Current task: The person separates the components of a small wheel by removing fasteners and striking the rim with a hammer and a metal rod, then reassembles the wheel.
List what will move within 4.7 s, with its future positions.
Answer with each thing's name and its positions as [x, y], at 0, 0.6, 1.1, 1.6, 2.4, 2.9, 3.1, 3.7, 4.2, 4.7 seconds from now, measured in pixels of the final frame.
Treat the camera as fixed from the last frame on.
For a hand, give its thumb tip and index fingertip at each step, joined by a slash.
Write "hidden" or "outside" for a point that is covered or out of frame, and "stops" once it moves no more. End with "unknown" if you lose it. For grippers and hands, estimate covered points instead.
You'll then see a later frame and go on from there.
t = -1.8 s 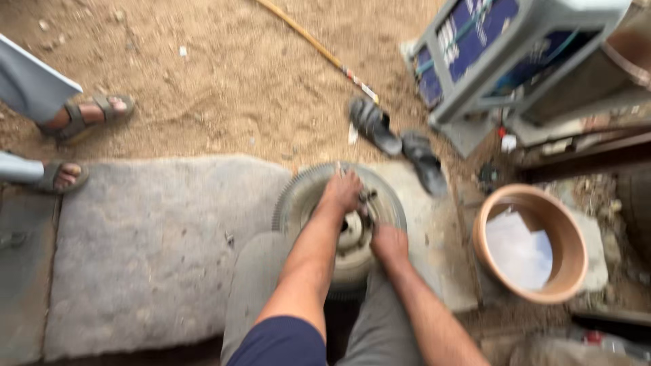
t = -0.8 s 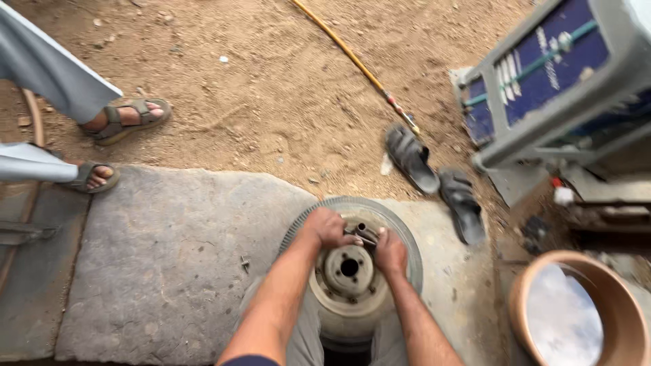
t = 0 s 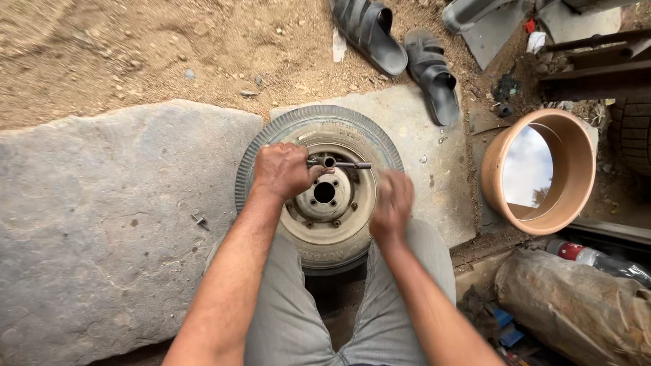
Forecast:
metal cross lug wrench: [330, 164] [338, 168] [329, 163] [335, 153] [323, 148] [323, 155] [323, 145] [319, 153] [328, 150] [325, 151]
left hand: [332, 175]/[299, 166] [336, 170]/[314, 172] [330, 164]/[326, 120] [329, 156]/[298, 153] [315, 143]/[311, 150] [326, 154]/[331, 116] [326, 145]/[324, 123] [319, 149]/[311, 131] [325, 142]/[330, 141] [332, 144]/[330, 141]
right hand: [390, 187]/[380, 179] [401, 131]/[400, 114] [351, 100]/[345, 110] [379, 151]/[374, 153] [323, 142]/[332, 141] [319, 153]/[333, 144] [322, 149]/[335, 144] [329, 148]/[325, 141] [322, 150]/[346, 143] [332, 154]/[327, 147]

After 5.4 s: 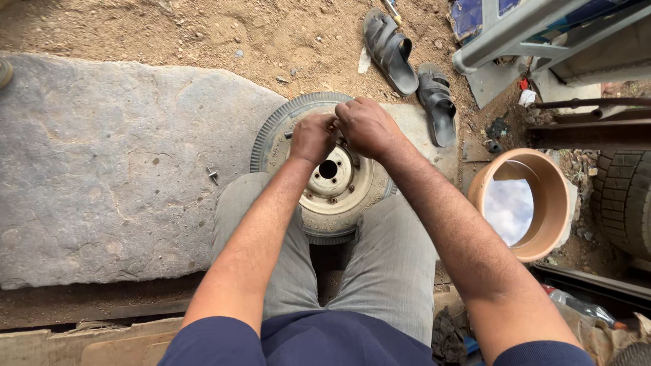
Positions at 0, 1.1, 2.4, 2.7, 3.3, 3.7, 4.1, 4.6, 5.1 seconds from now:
metal cross lug wrench: [334, 126] [339, 132] [332, 127] [333, 128] [334, 127] [360, 129] [355, 136] [356, 144] [350, 148]
left hand: [340, 125]/[335, 128] [344, 156]/[331, 162] [359, 205]/[349, 209] [296, 129]/[293, 134] [286, 126]/[279, 127] [291, 128]/[284, 129] [313, 137]/[305, 128] [354, 149]/[335, 139] [351, 154]/[330, 140]
right hand: [339, 123]/[343, 120] [361, 129]/[359, 126] [345, 118]/[337, 112] [340, 120]/[351, 120] [345, 115]/[353, 114] [373, 115]/[385, 113] [366, 129]/[375, 129] [405, 127]/[395, 135] [374, 138]/[367, 160]

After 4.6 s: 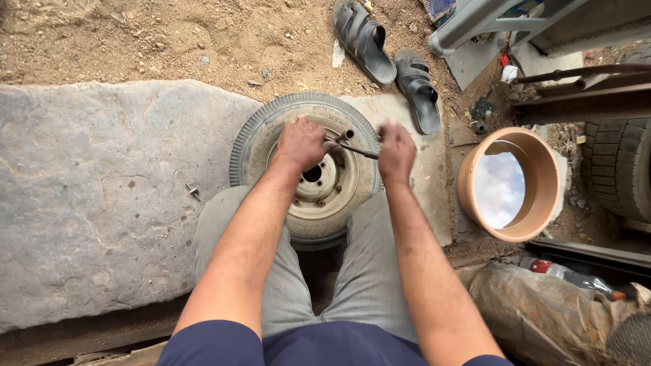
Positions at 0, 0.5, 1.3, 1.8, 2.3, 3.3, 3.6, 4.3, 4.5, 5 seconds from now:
metal cross lug wrench: [339, 142] [333, 146] [339, 151] [333, 158] [332, 162] [330, 153] [328, 133] stops
small wheel with grey tire and cream rim: [308, 171] [308, 171] [328, 180] [326, 180] [324, 181] [321, 171] [326, 176] stops
left hand: [337, 147]/[318, 139] [334, 154]/[312, 141] [343, 157]/[316, 154] [335, 160]/[314, 158] [326, 169]/[308, 168] [322, 164]/[307, 133] [326, 136]/[322, 133] [336, 138]/[340, 128] [336, 132]/[341, 135] [339, 133]/[343, 133]
right hand: [387, 120]/[377, 129] [357, 133]/[353, 156] [354, 124]/[358, 139] [361, 129]/[363, 145] [416, 166]/[402, 156] [366, 101]/[354, 107] [333, 131]/[338, 123] [337, 139]/[334, 130] [337, 128]/[354, 125] [336, 138]/[342, 128]

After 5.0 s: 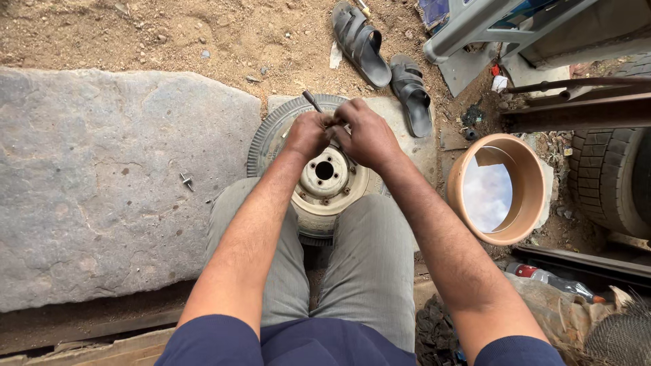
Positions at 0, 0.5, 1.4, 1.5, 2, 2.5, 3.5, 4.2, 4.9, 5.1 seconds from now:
metal cross lug wrench: [330, 127] [334, 129] [333, 128] [334, 128] [350, 134] [357, 134] [352, 143] [352, 151] [350, 158] [347, 157]
left hand: [336, 128]/[340, 129] [340, 128]/[339, 129] [338, 131]/[333, 126] [337, 130]/[332, 124] [314, 109]/[316, 101] [315, 123]/[313, 118] [349, 149]/[351, 146] [348, 161]/[336, 149] [350, 164]/[325, 155] [350, 164]/[327, 155]
right hand: [333, 131]/[339, 121] [335, 131]/[335, 122] [340, 127]/[344, 116] [339, 127]/[344, 122] [363, 125]/[368, 120] [374, 129]/[367, 128] [354, 131]/[373, 136] [365, 156]/[364, 173] [367, 149]/[363, 154] [374, 142]/[372, 144]

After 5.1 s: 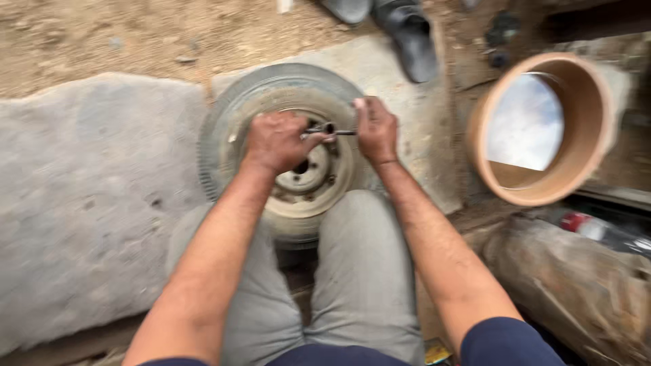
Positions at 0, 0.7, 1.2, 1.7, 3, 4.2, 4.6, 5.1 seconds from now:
metal cross lug wrench: [327, 131] [322, 130] [274, 153] [330, 124] [331, 113] [323, 120] [319, 142] [327, 126]
left hand: [332, 142]/[303, 134] [323, 136]/[296, 130] [294, 140]/[298, 170] [321, 140]/[314, 147] [302, 129]/[310, 123] [310, 139]/[298, 112] [315, 147]/[300, 152] [320, 125]/[336, 91]
right hand: [359, 104]/[358, 105] [375, 92]/[365, 87] outside [353, 83]/[347, 82] [373, 96]/[363, 101] [376, 122]/[362, 132] [354, 81]/[353, 105] [332, 97]/[347, 98]

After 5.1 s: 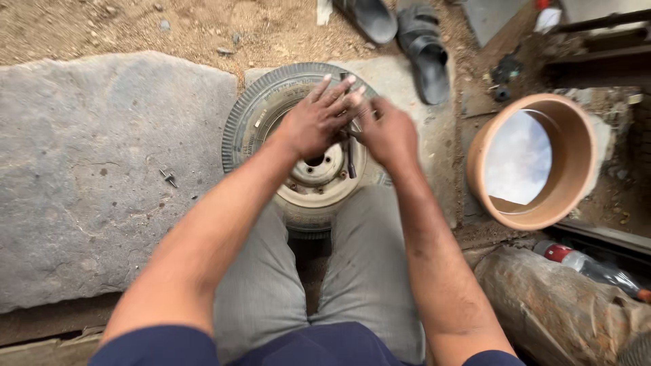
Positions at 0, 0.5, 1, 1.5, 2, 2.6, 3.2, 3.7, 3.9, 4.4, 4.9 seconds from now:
metal cross lug wrench: [348, 130] [339, 111] [355, 110] [354, 112] [358, 113] [354, 115] [356, 112] [349, 121] [348, 122] [351, 119] [366, 121]
left hand: [341, 129]/[360, 100] [353, 134]/[349, 136] [358, 110]/[359, 110] [356, 117]/[359, 106] [361, 113]/[362, 109] [357, 120]/[356, 112] [359, 117]/[351, 114] [301, 100]/[298, 93] [275, 95]/[273, 93] [289, 99]/[285, 100] [291, 100]/[286, 100]
right hand: [359, 103]/[370, 108] [341, 113]/[353, 107] [356, 103]/[372, 101] [360, 104]/[375, 103] [359, 118]/[364, 101] [352, 124]/[353, 111] [351, 125]/[361, 111] [358, 121]/[364, 110] [358, 116]/[365, 111] [360, 110]/[365, 100] [383, 111]/[388, 101]

